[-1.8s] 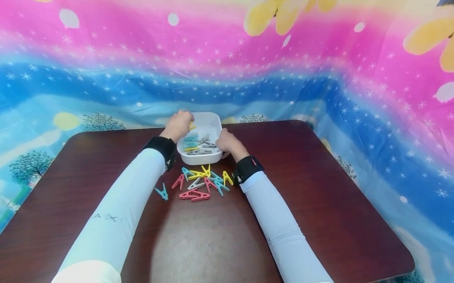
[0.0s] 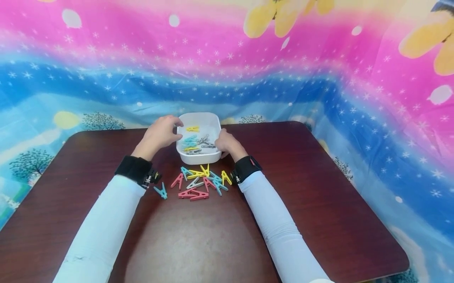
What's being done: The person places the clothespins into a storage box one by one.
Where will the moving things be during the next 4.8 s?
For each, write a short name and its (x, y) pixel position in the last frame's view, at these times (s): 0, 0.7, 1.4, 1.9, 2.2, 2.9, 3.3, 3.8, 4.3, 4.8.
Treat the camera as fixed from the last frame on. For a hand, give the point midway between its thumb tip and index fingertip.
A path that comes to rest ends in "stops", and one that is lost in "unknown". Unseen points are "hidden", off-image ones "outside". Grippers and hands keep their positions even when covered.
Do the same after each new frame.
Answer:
red clothespin: (178, 180) (178, 180) (178, 180) (180, 177) (180, 176) (179, 171) (174, 169) (163, 164) (175, 134) (191, 115)
left hand: (183, 131) (179, 159) (184, 182) (179, 183) (179, 181) (179, 177) (175, 174) (166, 165) (176, 136) (193, 117)

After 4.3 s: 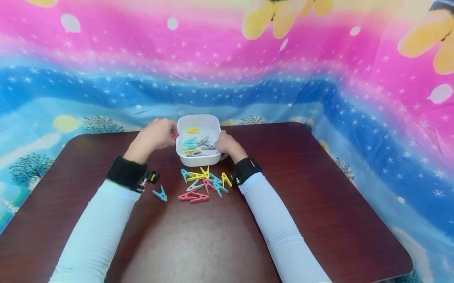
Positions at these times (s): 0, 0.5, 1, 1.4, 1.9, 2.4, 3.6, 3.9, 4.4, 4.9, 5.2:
red clothespin: (175, 136) (190, 117) (193, 124) (191, 129) (191, 136) stops
blue clothespin: (161, 195) (161, 195) (161, 195) (161, 195) (161, 195) (161, 195) (164, 194) (167, 185) stops
left hand: (175, 139) (192, 118) (193, 125) (192, 129) (192, 129) (185, 125) (166, 192) (167, 188) stops

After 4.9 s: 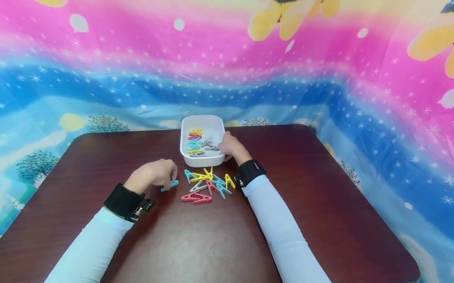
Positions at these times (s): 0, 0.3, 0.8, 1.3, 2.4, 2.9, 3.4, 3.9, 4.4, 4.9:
blue clothespin: (171, 185) (171, 185) (171, 185) (172, 180) (198, 137) (208, 119) (210, 127) (210, 132) (208, 137) (208, 137)
left hand: (173, 186) (173, 186) (173, 187) (175, 182) (198, 138) (210, 120) (212, 127) (211, 131) stops

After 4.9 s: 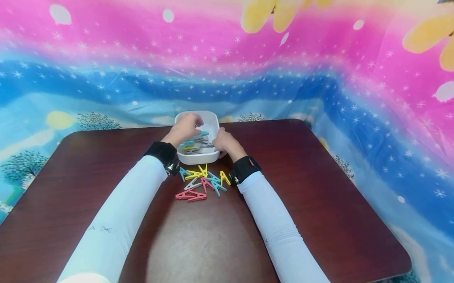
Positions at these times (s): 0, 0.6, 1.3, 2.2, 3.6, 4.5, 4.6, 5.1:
blue clothespin: (184, 173) (184, 173) (184, 173) (184, 173) (161, 176) (163, 177) (164, 176) (172, 171)
left hand: (203, 128) (198, 126) (193, 146) (186, 176) (170, 178) (168, 176) (168, 176) (174, 173)

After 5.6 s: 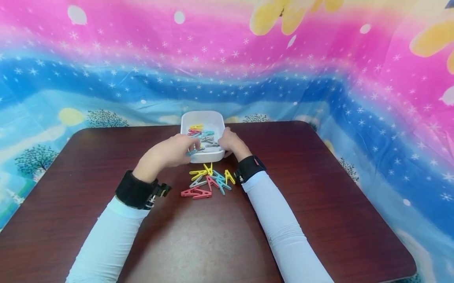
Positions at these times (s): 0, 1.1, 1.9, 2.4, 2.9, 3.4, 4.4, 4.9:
blue clothespin: (192, 152) (210, 142) (212, 145) stops
left hand: (196, 156) (210, 141) (211, 143) (211, 143) (212, 143) (208, 138) (195, 143) (201, 173)

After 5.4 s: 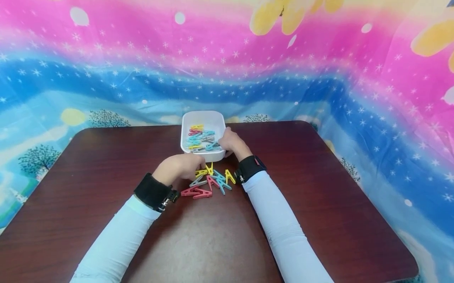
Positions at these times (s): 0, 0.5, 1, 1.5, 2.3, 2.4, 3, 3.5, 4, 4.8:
yellow clothespin: (201, 173) (202, 173) (202, 175) (201, 179) (202, 175) (203, 174) (204, 169) (203, 161) (199, 147) (202, 142)
left hand: (201, 177) (202, 177) (204, 179) (202, 181) (204, 178) (204, 178) (207, 172) (207, 163) (202, 149) (205, 143)

